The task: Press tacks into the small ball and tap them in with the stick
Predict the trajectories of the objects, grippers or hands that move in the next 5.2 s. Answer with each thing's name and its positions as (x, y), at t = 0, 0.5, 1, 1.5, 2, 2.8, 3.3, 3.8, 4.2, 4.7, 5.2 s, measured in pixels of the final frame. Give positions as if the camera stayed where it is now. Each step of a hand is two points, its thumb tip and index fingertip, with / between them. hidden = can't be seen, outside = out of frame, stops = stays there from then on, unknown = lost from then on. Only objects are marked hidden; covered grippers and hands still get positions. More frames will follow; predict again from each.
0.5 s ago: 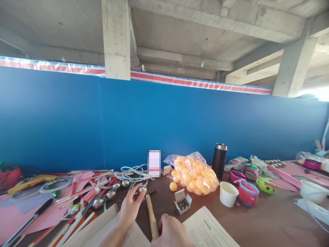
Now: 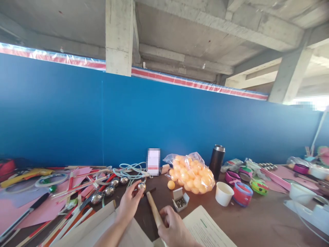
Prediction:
small orange ball studded with tacks: (141, 187) (141, 188) (133, 184) (129, 182) (132, 181) stops
small wooden-handled hammer: (155, 212) (164, 220) (152, 195) (146, 199) (149, 197) (146, 200) (148, 199) stops
left hand: (143, 188)/(142, 181) (142, 189)/(141, 181) (133, 182)/(131, 176) (130, 181)/(127, 175) (133, 182)/(129, 175) (131, 182)/(129, 176) stops
right hand: (165, 227)/(161, 218) (168, 241)/(168, 220) (147, 207)/(149, 200) (146, 218)/(146, 205) (148, 216)/(146, 206) (149, 219)/(147, 208) (150, 217)/(148, 209) stops

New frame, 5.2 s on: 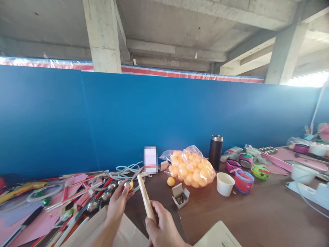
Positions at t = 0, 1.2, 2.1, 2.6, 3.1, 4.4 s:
small wooden-handled hammer: (147, 201) (155, 209) (152, 224) stops
right hand: (148, 218)/(146, 212) (156, 213)/(155, 215) unknown

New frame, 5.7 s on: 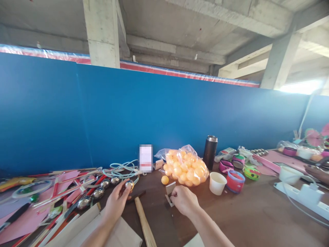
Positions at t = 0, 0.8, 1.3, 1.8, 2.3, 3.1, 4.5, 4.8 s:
small orange ball studded with tacks: (129, 185) (129, 185) (129, 185) (129, 186) (130, 185) (129, 185) (150, 197) (150, 198)
metal tack: hidden hidden hidden hidden hidden (171, 187) (153, 197) (153, 197)
left hand: (130, 185)/(129, 179) (130, 186)/(129, 180) (130, 186)/(129, 180) (130, 185)/(130, 180) (131, 185)/(130, 180) (130, 185)/(129, 179) (148, 197)/(153, 190) (149, 197)/(153, 190)
right hand: (175, 197)/(174, 200) (175, 196)/(174, 199) (174, 196)/(173, 200) (175, 197)/(172, 200) (175, 197)/(172, 201) (173, 183)/(173, 184) (156, 197)/(155, 198) (155, 197)/(156, 198)

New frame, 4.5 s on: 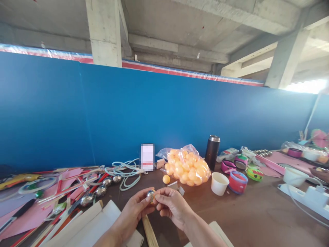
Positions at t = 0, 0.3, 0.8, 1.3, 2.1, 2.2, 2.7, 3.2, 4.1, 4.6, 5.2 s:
small orange ball studded with tacks: (151, 196) (151, 197) (151, 197) (151, 195) (151, 196) (151, 196) (151, 197) (151, 198) (151, 198) (137, 185) (124, 182)
small wooden-handled hammer: (148, 228) (148, 228) (148, 228) (148, 228) (148, 228) (148, 228) (148, 228) (148, 228) (148, 228) (148, 228) (135, 199)
left hand: (150, 196)/(155, 189) (151, 195)/(155, 189) (151, 196)/(154, 189) (150, 195)/(154, 188) (151, 196)/(154, 188) (151, 196)/(153, 188) (150, 197)/(154, 189) (150, 198)/(153, 190) (150, 199)/(154, 189) (135, 185)/(137, 177) (124, 180)/(122, 175)
right hand: (157, 196)/(156, 197) (157, 196)/(158, 197) (157, 194)/(158, 197) (157, 193)/(158, 197) (156, 193)/(158, 198) (157, 194)/(158, 197) (156, 195)/(157, 198) (155, 195)/(157, 198) (153, 196)/(157, 198) (158, 239)/(153, 230) (148, 219)/(147, 212)

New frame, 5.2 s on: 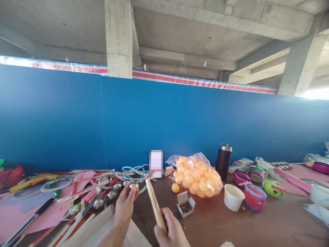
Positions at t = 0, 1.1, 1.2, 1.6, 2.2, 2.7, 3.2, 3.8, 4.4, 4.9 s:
right hand: (159, 229)/(158, 221) (154, 221)/(154, 221) (152, 223)/(152, 223) (153, 220)/(153, 224) (155, 220)/(154, 222) stops

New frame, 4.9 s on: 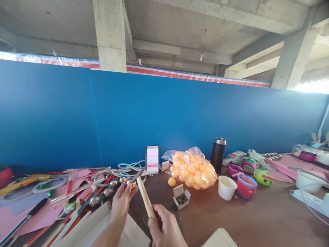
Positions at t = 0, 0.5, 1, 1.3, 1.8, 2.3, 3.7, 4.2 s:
small orange ball studded with tacks: (131, 184) (131, 184) (131, 184) (130, 184) (131, 184) (132, 185) (144, 187) (155, 199)
small wooden-handled hammer: (147, 202) (146, 202) (147, 202) (153, 200) (161, 214) (156, 229) stops
metal tack: hidden hidden hidden hidden hidden hidden (155, 209) (160, 198)
left hand: (130, 183)/(129, 178) (130, 184)/(129, 178) (131, 183)/(129, 178) (130, 183)/(129, 178) (131, 184)/(130, 179) (133, 183)/(131, 179) (142, 187)/(144, 181) (153, 196)/(158, 191)
right hand: (151, 216)/(150, 217) (151, 216)/(150, 217) (152, 216)/(149, 216) (158, 212)/(154, 214) (162, 218)/(163, 221) (182, 189)/(182, 195) (158, 206)/(159, 209) (163, 195)/(163, 200)

